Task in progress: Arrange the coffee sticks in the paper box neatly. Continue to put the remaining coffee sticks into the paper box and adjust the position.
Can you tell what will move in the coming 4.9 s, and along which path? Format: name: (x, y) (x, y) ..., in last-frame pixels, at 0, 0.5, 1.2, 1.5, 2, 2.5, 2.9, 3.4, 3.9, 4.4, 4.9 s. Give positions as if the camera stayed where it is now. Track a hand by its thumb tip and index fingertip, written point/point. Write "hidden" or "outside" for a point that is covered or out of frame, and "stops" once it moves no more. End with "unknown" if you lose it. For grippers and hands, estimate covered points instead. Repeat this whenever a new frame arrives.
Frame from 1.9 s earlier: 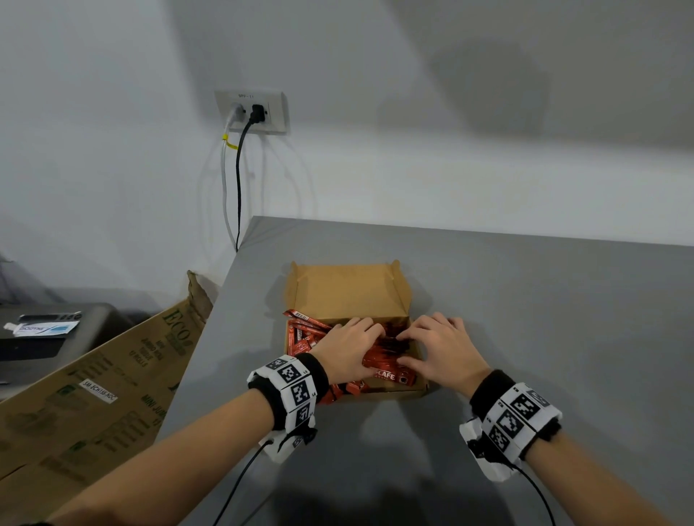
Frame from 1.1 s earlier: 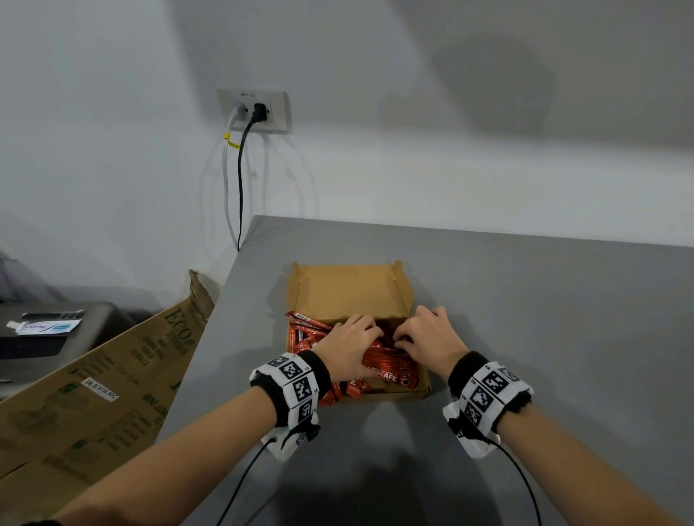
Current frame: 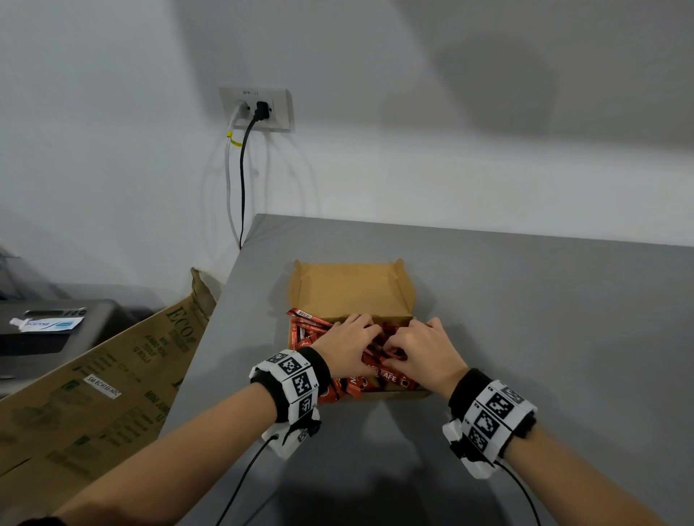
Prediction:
red Nescafe coffee stick: (311, 318) (311, 318) (311, 318) (311, 318) (311, 318) (319, 323) (326, 328) (340, 334) (334, 328) (335, 328) (369, 339)
left hand: (381, 371)/(380, 335) (380, 373)/(378, 333) (380, 373)/(379, 330) (381, 373)/(381, 332) (381, 375)/(379, 332) (366, 326)/(373, 314) (321, 325)/(326, 313) (321, 322)/(326, 320) (319, 319)/(324, 318) (320, 320)/(324, 320) (350, 307)/(359, 292)
right hand: (379, 355)/(381, 346) (399, 344)/(392, 347) (383, 347)/(400, 343) (403, 382)/(418, 352) (395, 381)/(415, 361) (397, 385)/(411, 363) (392, 383)/(409, 365) (388, 378)/(397, 355) (355, 362)/(341, 350) (359, 363)/(338, 351) (357, 349)/(357, 300)

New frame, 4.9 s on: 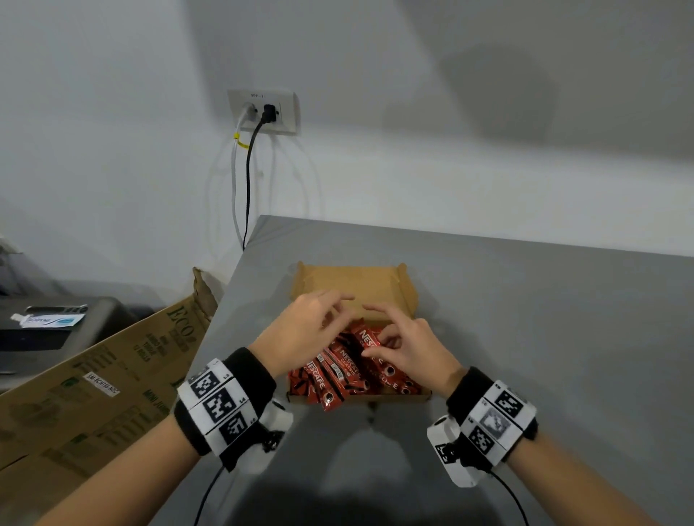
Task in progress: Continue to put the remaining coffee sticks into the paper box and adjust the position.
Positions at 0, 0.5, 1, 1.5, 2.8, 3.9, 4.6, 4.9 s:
red Nescafe coffee stick: (371, 342) (380, 342) (378, 384) (377, 381) (385, 386) (380, 376) stops
left hand: (353, 309)/(362, 294) (370, 336)/(368, 329) (369, 376)/(373, 371) (368, 373)/(366, 366) (375, 369)/(372, 358) stops
right hand: (360, 351)/(360, 303) (389, 349)/(387, 341) (397, 381)/(392, 381) (394, 372)/(391, 375) (401, 391)/(415, 357) (402, 373)/(412, 367) (399, 379)/(413, 372) (400, 377)/(415, 375)

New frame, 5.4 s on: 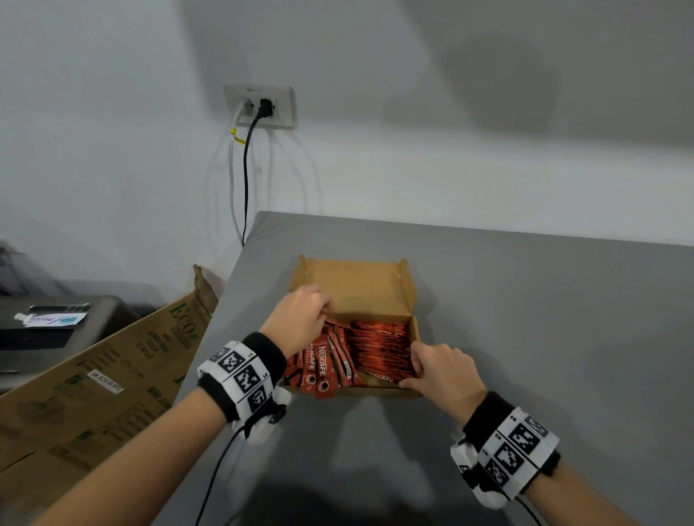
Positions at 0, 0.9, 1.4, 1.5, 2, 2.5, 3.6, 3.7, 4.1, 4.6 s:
red Nescafe coffee stick: hidden (350, 321) (374, 342) (380, 343) (415, 309) (378, 371) (381, 379) (381, 377) (380, 378) hidden
left hand: (326, 307)/(334, 305) (340, 310)/(348, 310) (362, 330)/(366, 334) (368, 336)/(370, 332) (363, 337)/(367, 334) (370, 362)/(370, 354) (375, 371)/(365, 355) (372, 364)/(369, 358) (366, 365)/(369, 364) (353, 339)/(349, 333)
right hand: (395, 375)/(420, 364) (382, 341)/(388, 322) (393, 353)/(395, 347) (397, 352)/(397, 345) (421, 334)/(422, 332) (394, 378)/(393, 376) (409, 359)/(399, 362) (407, 359)/(399, 361) (398, 365)/(395, 368) (405, 363)/(399, 368)

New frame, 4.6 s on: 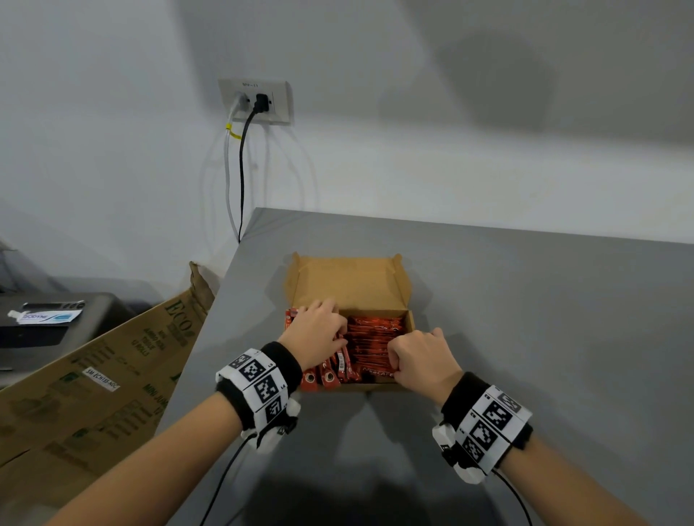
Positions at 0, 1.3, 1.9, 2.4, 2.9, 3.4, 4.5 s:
red Nescafe coffee stick: hidden (359, 324) (376, 312) (374, 368) (371, 376) stops
left hand: (350, 336)/(345, 329) (339, 319)/(347, 316) (361, 323)/(364, 312) (366, 363)/(362, 359) (363, 374)/(362, 366) (356, 372)/(358, 373) (321, 335)/(341, 339)
right hand: (401, 359)/(396, 365) (396, 361)/(392, 364) (375, 326)/(376, 320) (384, 369)/(385, 375) (389, 358)/(384, 357) (395, 360)/(392, 358) (389, 372)/(392, 370)

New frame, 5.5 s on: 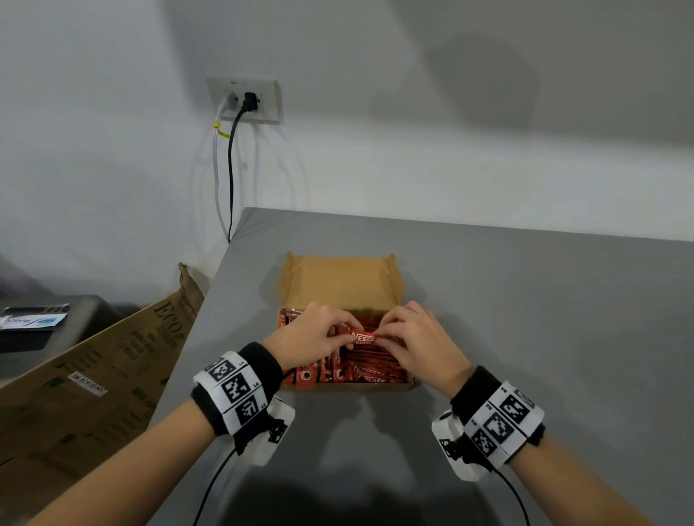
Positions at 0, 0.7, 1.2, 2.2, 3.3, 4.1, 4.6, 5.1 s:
red Nescafe coffee stick: (363, 338) (377, 324) (362, 375) (367, 379) hidden hidden hidden hidden
red Nescafe coffee stick: hidden hidden hidden hidden (329, 327) (351, 309) (359, 334) (371, 360)
left hand: (358, 337)/(366, 330) (351, 345)/(353, 337) (350, 361)/(348, 361) (350, 373)/(349, 365) (322, 320)/(329, 317) (349, 300)/(356, 304) (352, 325)/(352, 320) (358, 372)/(354, 363)
right hand: (374, 336)/(369, 329) (386, 333)/(385, 336) (384, 363)/(381, 370) (390, 366)/(388, 371) (330, 348)/(346, 348) (348, 321)/(350, 322) (367, 333)/(360, 329) (383, 368)/(378, 358)

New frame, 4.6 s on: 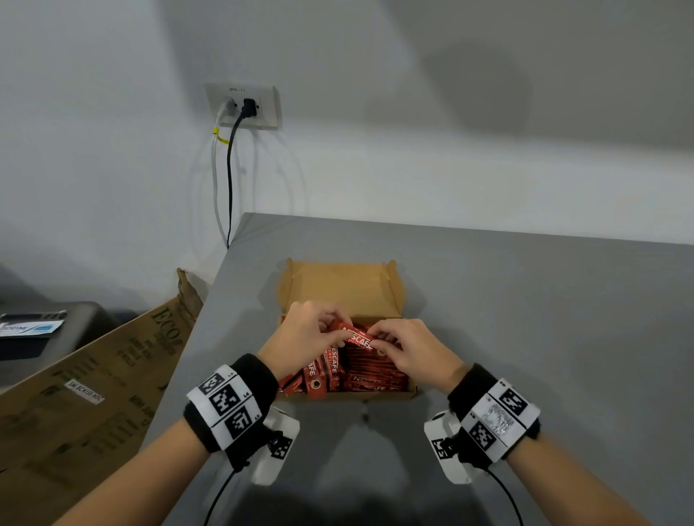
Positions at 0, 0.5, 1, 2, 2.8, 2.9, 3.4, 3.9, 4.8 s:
red Nescafe coffee stick: (359, 339) (371, 366) (370, 385) (370, 389) hidden hidden hidden hidden hidden
red Nescafe coffee stick: hidden hidden hidden hidden hidden hidden (317, 326) (320, 330) (355, 300)
left hand: (352, 331)/(352, 326) (359, 379)/(354, 369) (356, 381)/(353, 379) (350, 385)/(351, 385) (351, 383)/(352, 390) (355, 385)/(352, 385) (316, 323)/(321, 316) (322, 321)/(322, 318) (343, 351)/(339, 326)
right hand: (368, 338)/(360, 335) (383, 375)/(379, 364) (387, 382)/(381, 379) (395, 374)/(389, 382) (398, 384)/(392, 388) (398, 383)/(391, 387) (382, 384)/(373, 390) (388, 384)/(385, 384) (368, 308)/(366, 306)

